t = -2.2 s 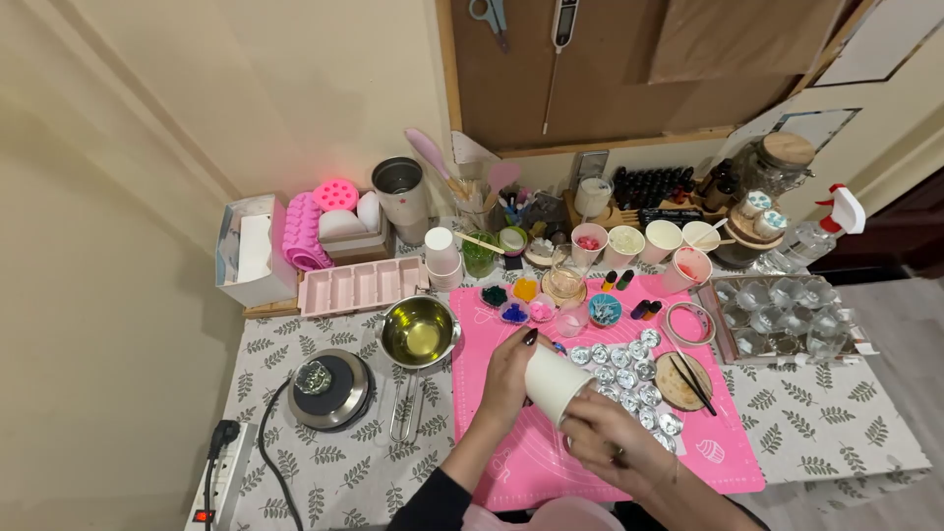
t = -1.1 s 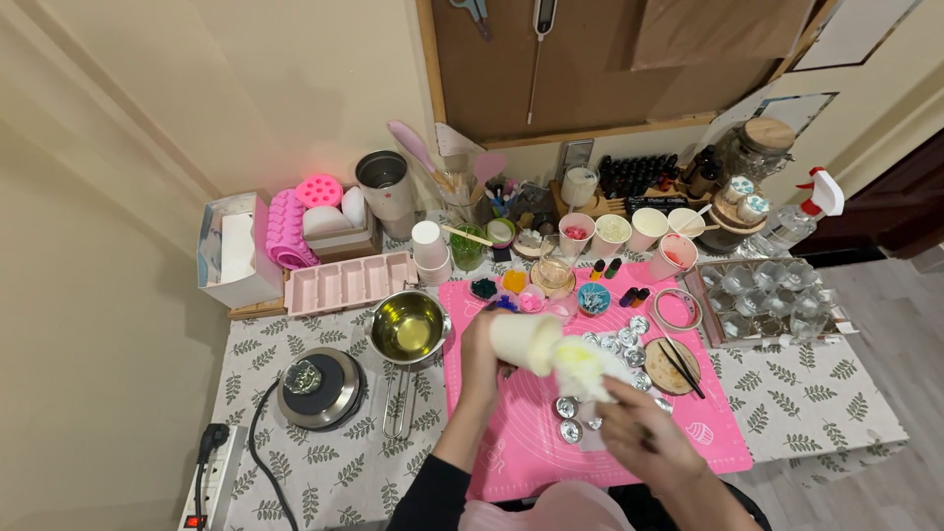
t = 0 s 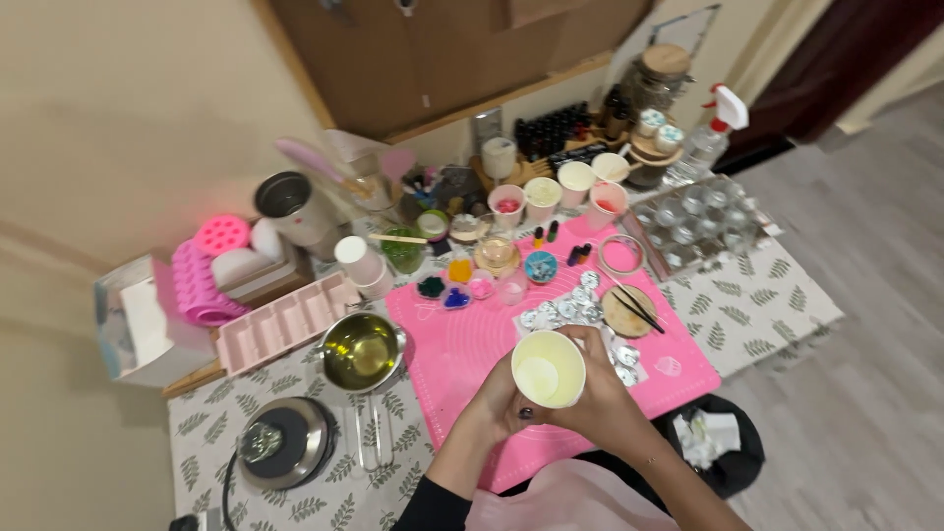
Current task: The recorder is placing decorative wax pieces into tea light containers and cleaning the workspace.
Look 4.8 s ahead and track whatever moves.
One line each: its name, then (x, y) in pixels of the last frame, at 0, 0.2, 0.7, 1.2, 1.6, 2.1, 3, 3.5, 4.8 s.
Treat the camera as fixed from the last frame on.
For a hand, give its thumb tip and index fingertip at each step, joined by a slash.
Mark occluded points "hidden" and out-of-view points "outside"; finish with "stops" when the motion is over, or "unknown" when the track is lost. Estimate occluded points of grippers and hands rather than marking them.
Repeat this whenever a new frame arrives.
paper cup with pale yellow residue: (547, 370) (580, 374) (653, 318) (654, 296) (786, 274) (858, 282) (745, 264) (590, 265) (564, 295)
crumpled white tissue: (624, 307) (638, 301) (672, 288) (746, 296) (887, 431) (746, 491) hidden hidden hidden
paper cup with red wax: (606, 202) (606, 202) (606, 202) (606, 202) (606, 202) (606, 202) (606, 202) (606, 198) (669, 258)
left hand: (533, 340)/(559, 351) (545, 348)/(566, 358) (676, 344)/(633, 290) (671, 319)/(618, 284) (797, 303)/(750, 261) (854, 313)/(825, 260) (757, 290)/(716, 255) (612, 288)/(568, 257) (589, 309)/(535, 288)
right hand: (528, 416)/(541, 350) (563, 411)/(570, 360) (653, 365)/(663, 305) (753, 288)/(743, 283) (905, 410)/(886, 406) (755, 485)/(749, 486) (827, 390)/(826, 389) (606, 208)/(633, 173) (658, 263)/(703, 212)

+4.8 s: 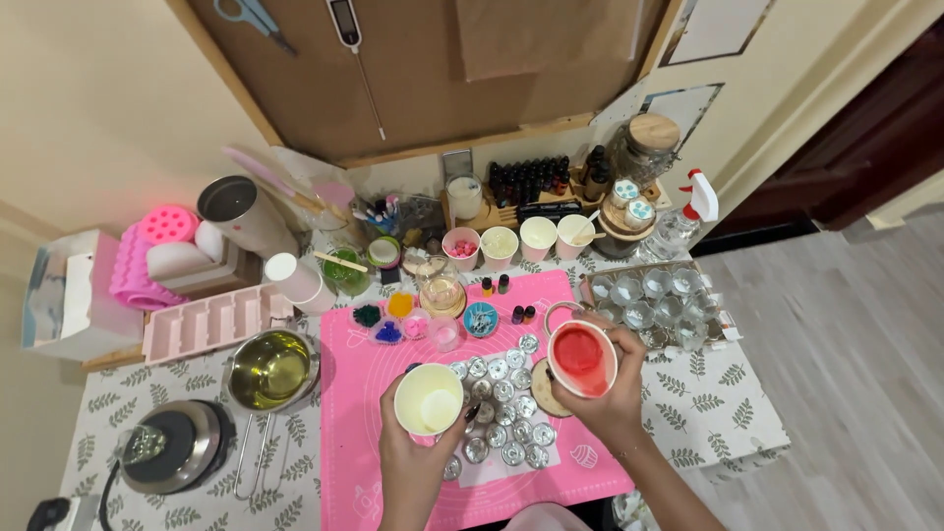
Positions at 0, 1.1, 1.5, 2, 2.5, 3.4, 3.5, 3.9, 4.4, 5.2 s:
paper cup with pale yellow residue: (429, 400) (382, 472) (364, 427) (351, 404) stops
paper cup with red wax: (581, 358) (602, 401) (553, 376) (491, 388) (425, 428) (437, 424) (438, 426) (441, 438) (439, 430) (453, 417)
left hand: (463, 415)/(412, 378) (410, 472)/(362, 459) (390, 436)/(352, 415) (392, 437)/(297, 395) (405, 463)/(390, 393) (417, 459)/(401, 397) (416, 461)/(402, 400) (427, 445)/(408, 403) (437, 453)/(412, 407) (438, 446)/(426, 392)
right hand: (554, 373)/(604, 331) (571, 433)/(624, 381) (525, 413)/(570, 351) (443, 413)/(498, 351) (384, 464)/(413, 385) (393, 468)/(422, 385) (397, 467)/(425, 385) (399, 476)/(432, 391) (386, 474)/(414, 397) (406, 465)/(418, 387)

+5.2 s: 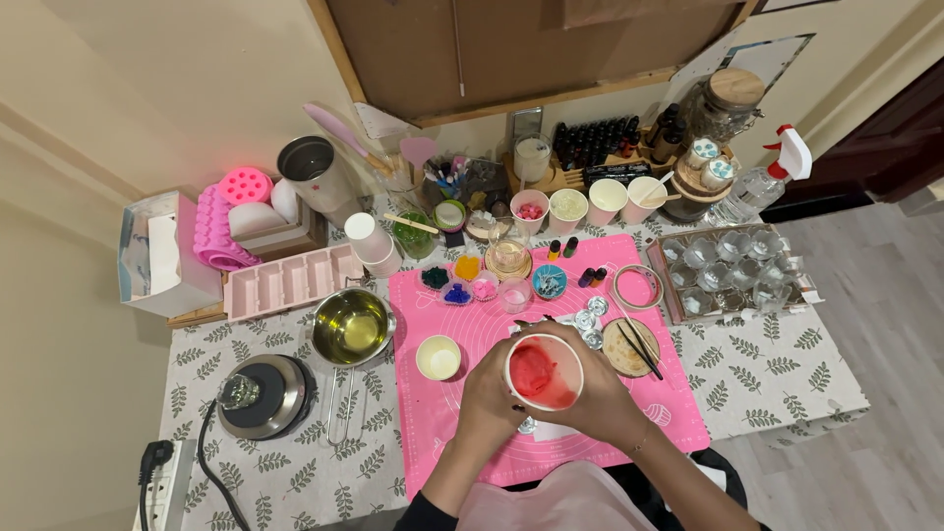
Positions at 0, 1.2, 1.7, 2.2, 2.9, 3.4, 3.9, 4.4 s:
paper cup with red wax: (544, 372) (544, 388) (554, 389) (557, 374) (589, 378) (571, 355) (554, 375) (502, 370)
left hand: (541, 396)/(529, 343) (549, 384)/(524, 347) (561, 409)/(551, 368) (555, 383)/(543, 338) (576, 399)/(562, 340) (569, 385)/(549, 317) (590, 401)/(548, 342) (534, 388)/(485, 337)
right hand: (521, 410)/(530, 336) (533, 424)/(525, 343) (553, 440)/(523, 341) (549, 427)/(535, 348) (559, 406)/(563, 330) (553, 382)/(565, 321) (543, 419)/(545, 384) (582, 400)/(579, 385)

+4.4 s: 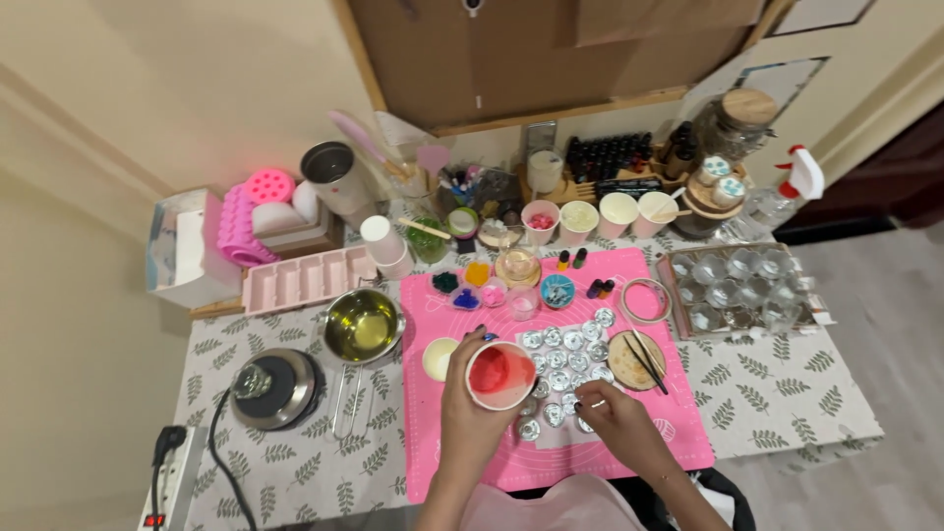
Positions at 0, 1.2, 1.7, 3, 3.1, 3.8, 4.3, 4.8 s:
paper cup with red wax: (500, 376) (490, 379) (534, 392) (632, 423) (711, 468) (824, 481) (777, 462) (729, 440)
left hand: (530, 395)/(485, 342) (521, 399)/(478, 351) (535, 430)/(513, 350) (636, 441)/(622, 394) (695, 482)/(706, 431) (784, 474)/(810, 430) (749, 459)/(746, 409) (704, 437)/(700, 394)
right hand: (581, 412)/(579, 396) (542, 417)/(538, 364) (513, 418)/(529, 373) (608, 446)/(633, 397) (680, 480)/(726, 433) (824, 503)/(873, 437) (786, 504)/(786, 419) (732, 478)/(737, 398)

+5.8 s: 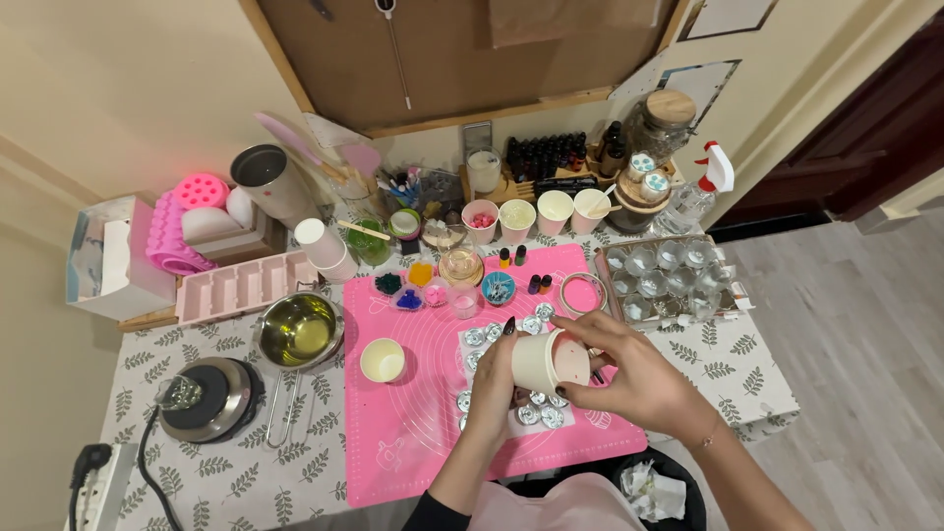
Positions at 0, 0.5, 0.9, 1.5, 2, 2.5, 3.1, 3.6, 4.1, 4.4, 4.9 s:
paper cup with red wax: (549, 361) (514, 334) (475, 320) (440, 307) (452, 296) (456, 316) (456, 324) (455, 320) (537, 340) (597, 359) (610, 382)
left hand: (509, 334)/(534, 346) (476, 310)/(502, 323) (446, 298)/(467, 306) (395, 293)/(425, 288) (461, 323)/(449, 261) (450, 334)/(458, 281) (437, 341)/(463, 295) (429, 333)/(460, 282) (497, 352)/(536, 291) (591, 359)/(597, 295) (589, 377)/(624, 335)
right hand: (567, 395)/(552, 326) (519, 353)/(522, 305) (466, 320)/(481, 280) (454, 314)/(476, 282) (473, 315)/(460, 293) (455, 321)/(442, 310) (456, 322)/(449, 326) (453, 319)/(448, 325) (525, 380)/(571, 282) (572, 385)/(610, 322) (582, 398)/(623, 346)

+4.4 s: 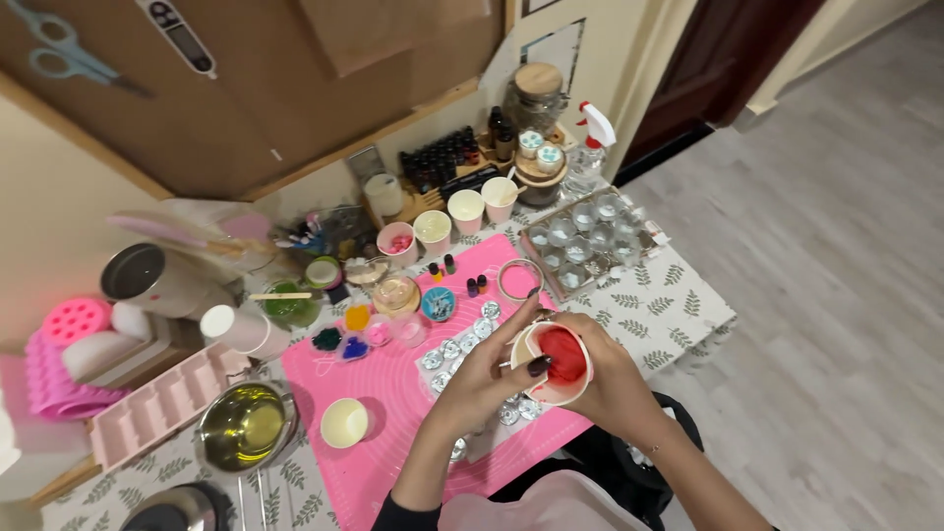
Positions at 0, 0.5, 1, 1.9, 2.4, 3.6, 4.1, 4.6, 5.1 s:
paper cup with red wax: (552, 363) (573, 377) (569, 352) (513, 355) (516, 371) (422, 371) (411, 339) (383, 362) (396, 378)
left hand: (544, 370)/(533, 297) (551, 383)/(570, 327) (580, 429)/(545, 315) (552, 396)/(520, 332) (530, 380)/(494, 333) (457, 365)/(417, 322) (430, 351)/(385, 333) (417, 370)/(365, 335) (413, 386)/(378, 361)
right hand: (538, 395)/(552, 322) (553, 400)/(573, 336) (541, 389)/(555, 322) (512, 401)/(510, 335) (493, 388)/(489, 338) (441, 391)/(434, 334) (410, 378)/(390, 340) (362, 421)/(359, 343) (367, 439)/(377, 366)

